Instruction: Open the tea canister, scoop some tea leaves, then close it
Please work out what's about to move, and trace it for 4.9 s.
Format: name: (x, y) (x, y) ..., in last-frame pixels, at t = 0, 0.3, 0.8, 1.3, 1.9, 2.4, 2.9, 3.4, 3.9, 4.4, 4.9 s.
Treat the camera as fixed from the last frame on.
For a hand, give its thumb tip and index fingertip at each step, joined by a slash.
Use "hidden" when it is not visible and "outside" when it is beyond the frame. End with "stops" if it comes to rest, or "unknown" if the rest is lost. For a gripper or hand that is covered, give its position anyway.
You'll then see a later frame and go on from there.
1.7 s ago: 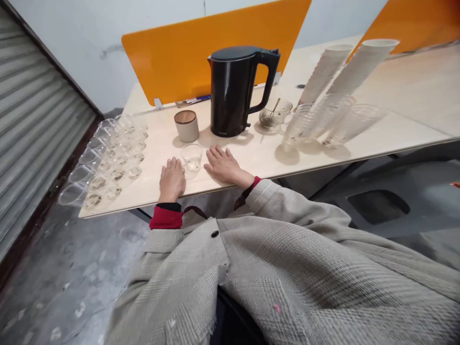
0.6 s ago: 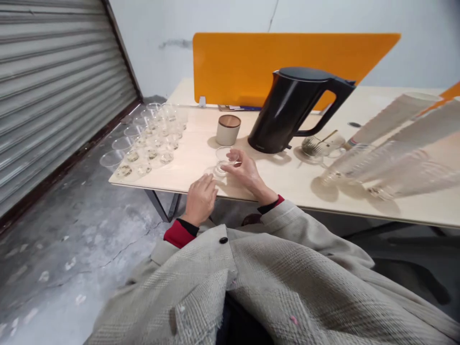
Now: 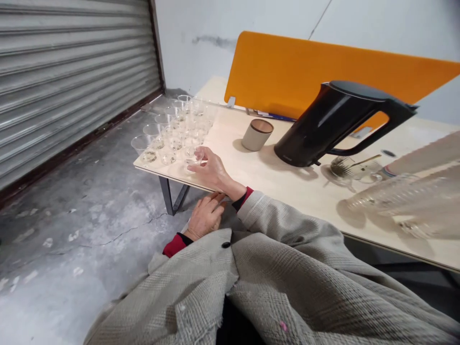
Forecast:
clear plastic cup: hidden hidden hidden hidden hidden hidden hidden (404, 186) (410, 183) outside (270, 160)
left hand: (220, 210)/(226, 207) (217, 210)/(225, 205) (218, 210)/(225, 206) (217, 211)/(226, 207) (218, 212)/(227, 208) (225, 203)/(235, 200) (266, 178)/(268, 177) (267, 180)/(267, 178) (267, 181)/(267, 179) (266, 180)/(267, 177) (239, 172)/(241, 170)
right hand: (187, 167)/(194, 154) (182, 167)/(190, 155) (184, 165)/(194, 156) (184, 165)/(194, 156) (185, 166)/(193, 156) (221, 169)/(227, 157) (459, 195)/(458, 184) (425, 187)/(409, 191) (434, 179)/(418, 184) outside (276, 158)/(272, 166)

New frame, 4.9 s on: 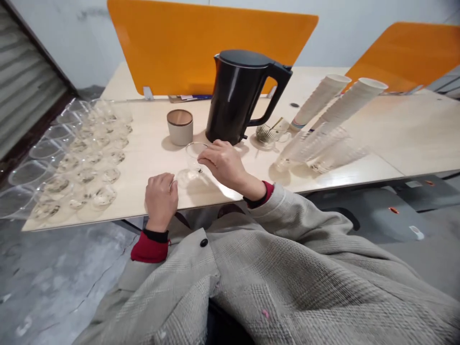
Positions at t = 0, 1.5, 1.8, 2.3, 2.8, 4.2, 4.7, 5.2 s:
clear plastic cup: (196, 160) (182, 162) stops
beige ceramic tea canister: (180, 131) (180, 131) (180, 132) (185, 127) (224, 149) (184, 190) stops
round wooden canister lid: (180, 118) (180, 118) (180, 118) (185, 112) (232, 129) (187, 178) stops
left hand: (174, 182)/(177, 179) (176, 183)/(177, 177) (176, 182)/(177, 178) (177, 182)/(177, 178) (170, 183)/(169, 177) (192, 198)/(171, 173) stops
right hand: (199, 158)/(200, 166) (194, 133)/(200, 115) (176, 135)/(184, 105) (176, 126)/(188, 99) (218, 152)/(235, 104) (174, 193)/(183, 162) (174, 188)/(181, 160) (179, 187)/(183, 154)

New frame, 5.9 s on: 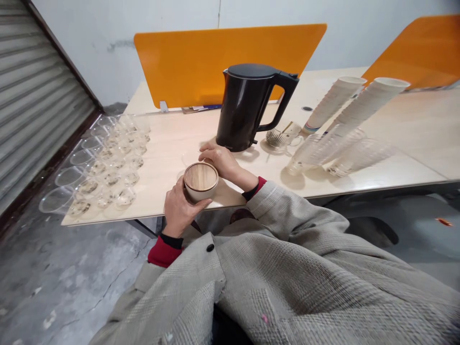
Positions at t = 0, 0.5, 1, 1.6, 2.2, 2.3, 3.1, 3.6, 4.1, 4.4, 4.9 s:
round wooden canister lid: (201, 176) (200, 177) (199, 179) (208, 164) (242, 164) (237, 164) stops
long gold spoon: (284, 130) (284, 130) (284, 130) (284, 130) (284, 130) (284, 130) (297, 129) (315, 128) (219, 172) stops
right hand: (204, 159)/(198, 163) (212, 154)/(198, 153) (185, 193)/(191, 164) (198, 171)/(199, 148) (238, 159)/(248, 145) (273, 132)/(290, 118) unknown

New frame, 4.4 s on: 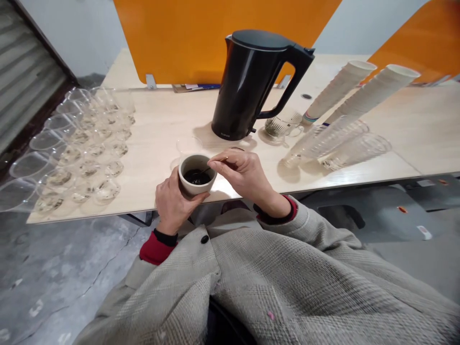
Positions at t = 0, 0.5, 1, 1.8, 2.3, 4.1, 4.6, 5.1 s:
long gold spoon: (214, 165) (214, 166) (217, 156) (229, 126) (208, 133) (329, 95) (283, 114) (279, 119)
right hand: (208, 162)/(208, 169) (207, 162)/(209, 173) (219, 144)/(220, 159) (249, 107)/(239, 122) (209, 125)/(208, 136) (340, 91)/(324, 96) (287, 109)/(279, 114) (278, 119)/(285, 106)

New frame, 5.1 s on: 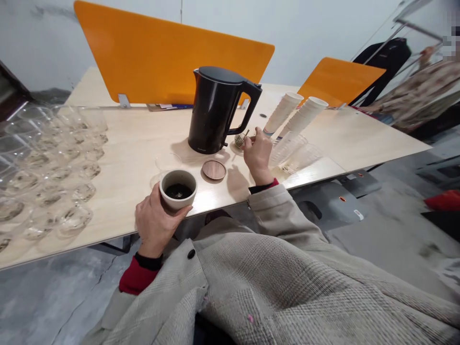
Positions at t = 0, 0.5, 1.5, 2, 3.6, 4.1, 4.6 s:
beige ceramic tea canister: (178, 193) (181, 195) (188, 204) (198, 191) (160, 143) stops
round wooden canister lid: (213, 171) (212, 172) (188, 193) (205, 181) (159, 129) stops
left hand: (188, 203)/(158, 181) (192, 208)/(163, 186) (202, 208)/(178, 189) (190, 211)/(170, 188) (165, 195)/(160, 183) (165, 194)/(158, 181) (171, 197)/(168, 186)
right hand: (244, 136)/(248, 126) (206, 178)/(208, 161) (184, 211)/(175, 180) (195, 201)/(190, 165) (236, 88)/(263, 63) unknown

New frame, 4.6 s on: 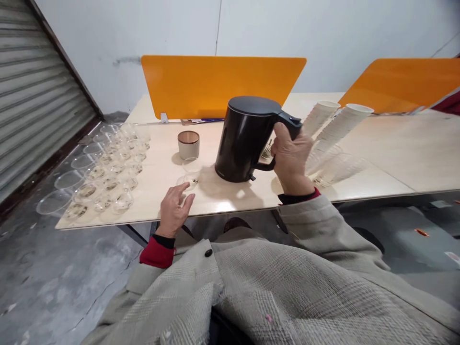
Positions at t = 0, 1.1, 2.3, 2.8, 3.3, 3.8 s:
left hand: (193, 193)/(191, 184) (239, 198)/(235, 187) (232, 193)/(236, 190) stops

